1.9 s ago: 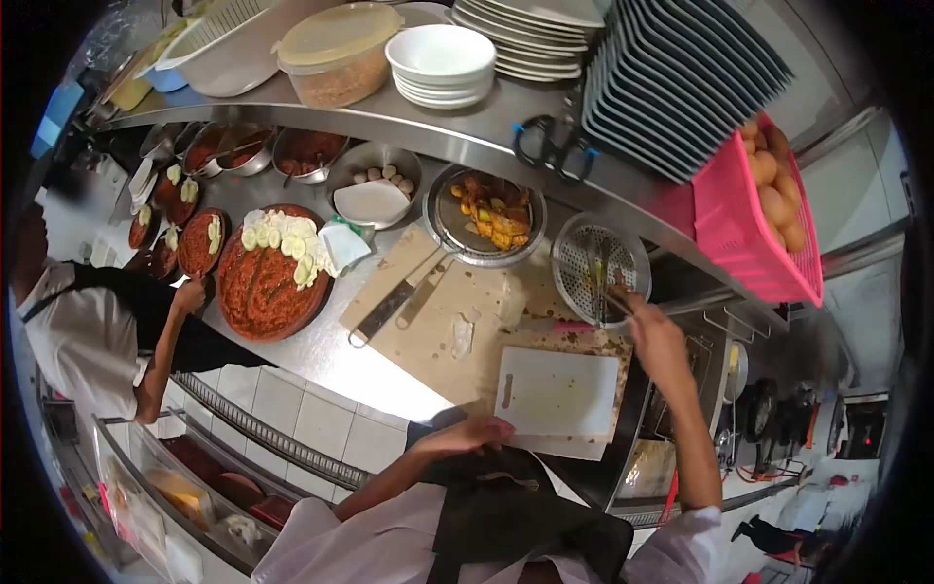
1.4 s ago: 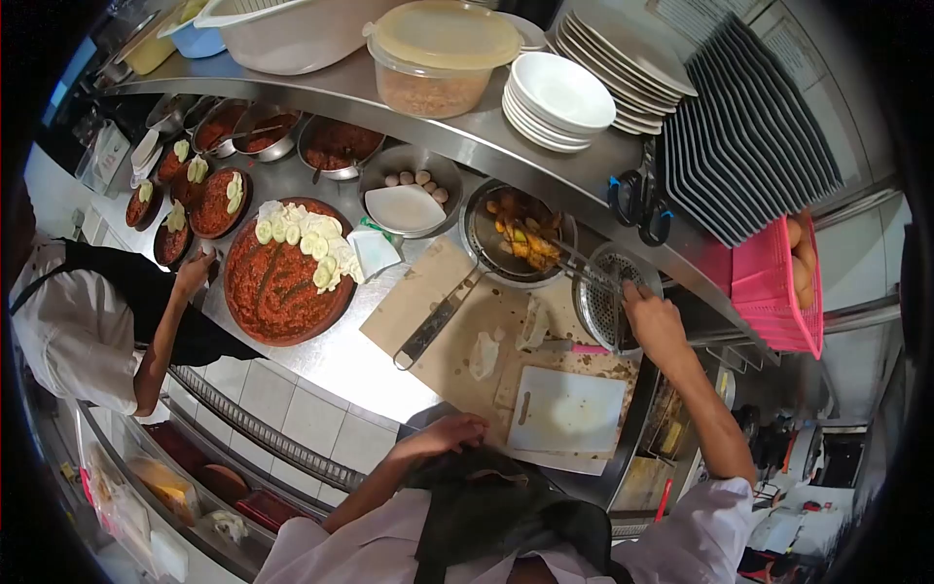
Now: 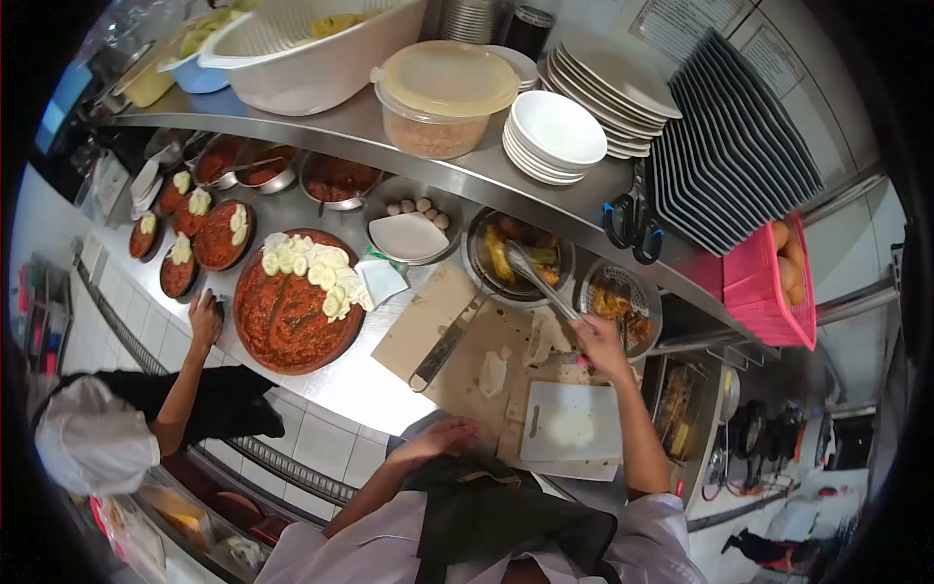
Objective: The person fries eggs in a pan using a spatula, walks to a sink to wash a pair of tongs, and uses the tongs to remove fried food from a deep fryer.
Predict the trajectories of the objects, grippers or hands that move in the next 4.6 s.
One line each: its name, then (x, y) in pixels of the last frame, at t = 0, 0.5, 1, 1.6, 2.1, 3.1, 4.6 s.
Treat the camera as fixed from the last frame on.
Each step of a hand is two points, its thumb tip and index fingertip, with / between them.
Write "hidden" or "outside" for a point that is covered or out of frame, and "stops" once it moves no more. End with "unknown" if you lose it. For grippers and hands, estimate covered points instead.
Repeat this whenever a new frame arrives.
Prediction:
long steel tongs: (543, 283) (564, 362) (662, 465) (702, 503) (692, 489) (691, 449) (703, 485)
yellow fried tofu block: (680, 437) (680, 437) (680, 437) (680, 437) (680, 437) (685, 427) (699, 463)
batch of fried chicken pieces: hidden hidden (720, 436) (703, 424) (697, 426) (668, 409) (668, 409)
left hand: (469, 424)/(478, 423) (582, 411)/(584, 415) (660, 500)/(653, 497) (676, 505)/(669, 515) (695, 519)/(690, 519) (681, 519)/(671, 519) (674, 528)/(665, 523)
right hand: (576, 322)/(572, 325) (564, 435)/(563, 423) (647, 508)/(649, 504) (696, 526)/(696, 528) (688, 520)/(685, 523) (690, 469)/(690, 466) (710, 508)/(706, 512)

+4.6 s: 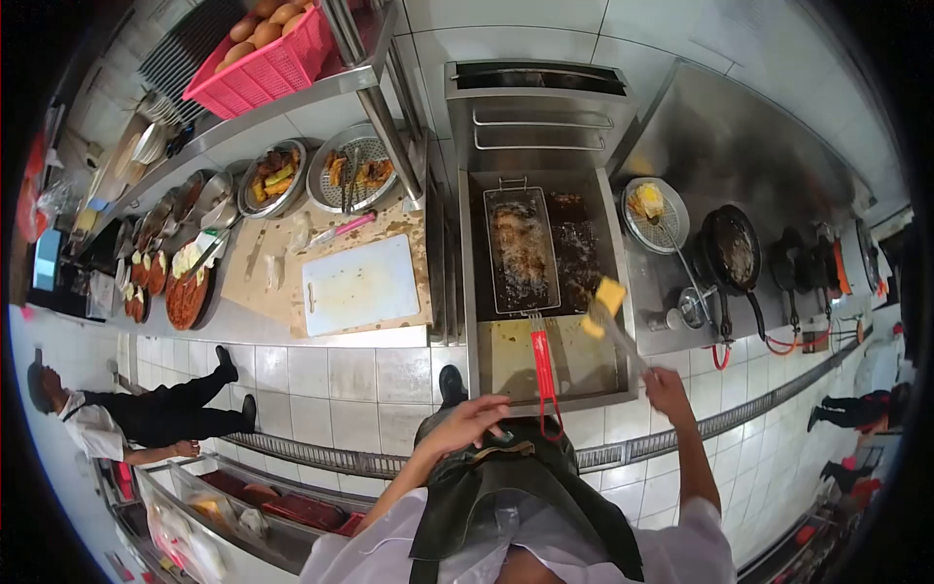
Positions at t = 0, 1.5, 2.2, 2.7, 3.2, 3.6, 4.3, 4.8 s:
long steel tongs: (619, 336) (606, 284) (352, 162) (352, 175) stops
wire fryer basket with red handle: (521, 250) (529, 253) (484, 244) (504, 242) (549, 311) (544, 313) (589, 319) (597, 318)
yellow fried tofu block: (604, 305) (574, 242) (270, 183) stops
round perforated steel colander: (355, 171) (355, 171) (355, 171) (355, 171) (355, 171) (355, 171) (361, 165) (334, 190)
batch of fried chicken pieces: (518, 245) (520, 260) (499, 250) (481, 243) (534, 319) (527, 332) (549, 350) (556, 346)
left hand: (502, 403)/(507, 398) (534, 375)/(528, 396) (443, 378)/(438, 396) (479, 376)/(472, 397) (535, 492)/(531, 490) (496, 484)/(498, 475) (337, 195)/(340, 203) (316, 220)/(311, 222)
right hand: (645, 372)/(643, 381) (658, 338)/(656, 330) (348, 177)/(362, 177) (508, 407)/(504, 415) (505, 511)/(525, 490) (515, 471)/(518, 480) (501, 446)/(503, 452) (500, 438)/(507, 441)

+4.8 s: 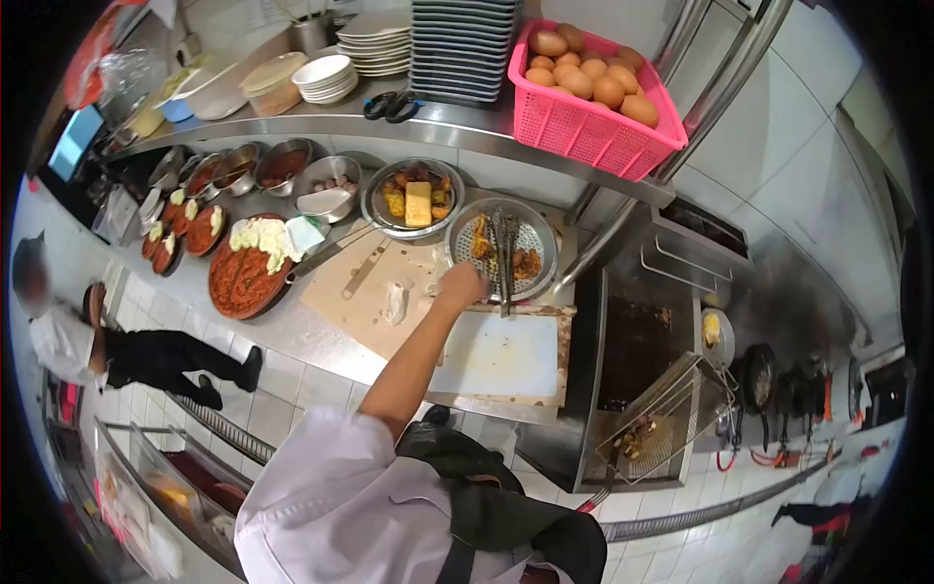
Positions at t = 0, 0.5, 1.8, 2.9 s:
long steel tongs: (502, 255) (454, 237) (435, 252) (451, 266)
wire fryer basket with red handle: (664, 419) (666, 411) (653, 418) (541, 224)
batch of fried chicken pieces: (635, 438) (646, 435) (667, 474) (481, 240)
left hand: (488, 276)/(472, 273) (435, 229)/(413, 243) (432, 292)/(425, 270) (438, 305)/(438, 287)
right hand: (560, 508)/(564, 511) (576, 516)/(577, 519) (602, 566)/(602, 565) (484, 337)/(494, 318)

